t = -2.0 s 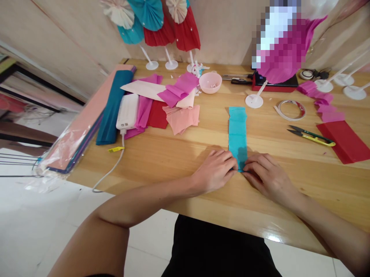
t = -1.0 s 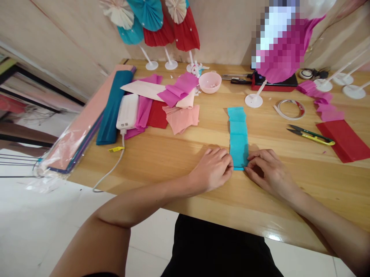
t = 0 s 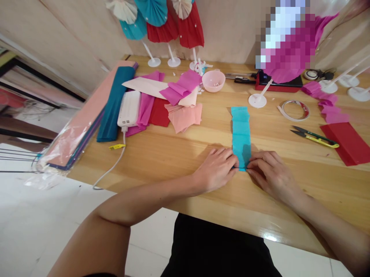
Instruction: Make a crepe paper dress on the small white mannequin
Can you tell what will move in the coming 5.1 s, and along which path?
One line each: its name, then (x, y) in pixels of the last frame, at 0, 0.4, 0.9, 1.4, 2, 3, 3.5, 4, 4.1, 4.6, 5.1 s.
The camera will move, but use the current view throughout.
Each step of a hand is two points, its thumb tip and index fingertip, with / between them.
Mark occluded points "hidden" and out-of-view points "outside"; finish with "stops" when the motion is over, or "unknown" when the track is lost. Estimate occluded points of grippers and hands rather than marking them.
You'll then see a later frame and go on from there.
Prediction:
turquoise crepe paper strip: (241, 138) (244, 139) (251, 139) (248, 140) (242, 140) (245, 142) stops
right hand: (251, 170)/(250, 169) (250, 171)/(249, 170) (253, 173)/(249, 170) (252, 175)/(249, 171) (246, 176)/(246, 171) (251, 174)/(251, 173) stops

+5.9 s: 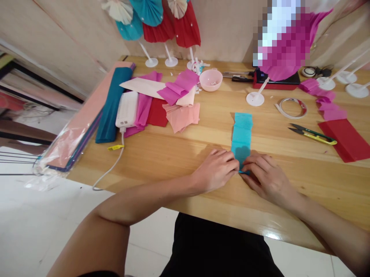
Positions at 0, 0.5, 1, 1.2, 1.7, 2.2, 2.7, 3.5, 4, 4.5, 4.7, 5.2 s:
turquoise crepe paper strip: (242, 142) (242, 142) (242, 142) (242, 142) (242, 142) (245, 143) (240, 143) (241, 144) (241, 144) (245, 143) (245, 143) (251, 147)

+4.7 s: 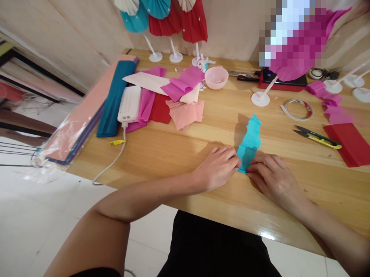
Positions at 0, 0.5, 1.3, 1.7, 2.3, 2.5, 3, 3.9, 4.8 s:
turquoise crepe paper strip: (250, 144) (256, 147) (248, 144) (244, 145) (245, 144) (244, 145) (244, 144) (247, 146) (258, 155)
left hand: (239, 166)/(237, 169) (239, 169)/(236, 169) (241, 170)/(239, 170) (238, 168)/(236, 171) (238, 169)/(236, 172) (241, 170)/(238, 171) (239, 168)/(236, 171) (242, 173)/(236, 170) (241, 171)/(235, 170)

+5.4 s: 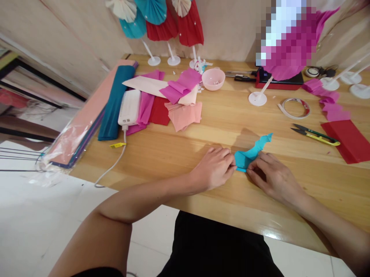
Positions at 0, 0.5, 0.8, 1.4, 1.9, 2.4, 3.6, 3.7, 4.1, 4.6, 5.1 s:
turquoise crepe paper strip: (251, 154) (248, 148) (245, 149) (248, 146) stops
left hand: (236, 166)/(231, 167) (235, 166)/(235, 165) (236, 166)/(235, 167) (239, 169)/(238, 167) (238, 167)/(236, 169) (238, 168)/(236, 169) (232, 165)/(231, 163) (233, 164)/(234, 163) (233, 164)/(235, 167) (239, 170)/(238, 166) (240, 171)/(239, 166)

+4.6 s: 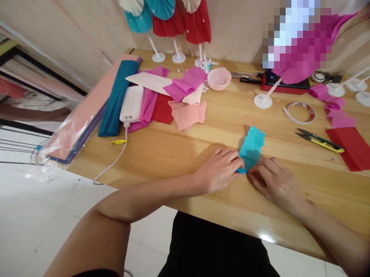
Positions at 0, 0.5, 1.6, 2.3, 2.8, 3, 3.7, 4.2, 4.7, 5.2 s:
turquoise crepe paper strip: (251, 148) (252, 150) (247, 150) (249, 153) (247, 157) (247, 154) (248, 151) (249, 151) (251, 152) (248, 152)
left hand: (242, 174)/(242, 169) (243, 175)/(243, 169) (244, 173)/(240, 174) (241, 170)/(234, 170) (238, 168)/(233, 168) (237, 167)/(233, 167) (237, 167)/(238, 169) (241, 172)/(241, 170) (242, 172)/(242, 169) (239, 170)/(238, 172)

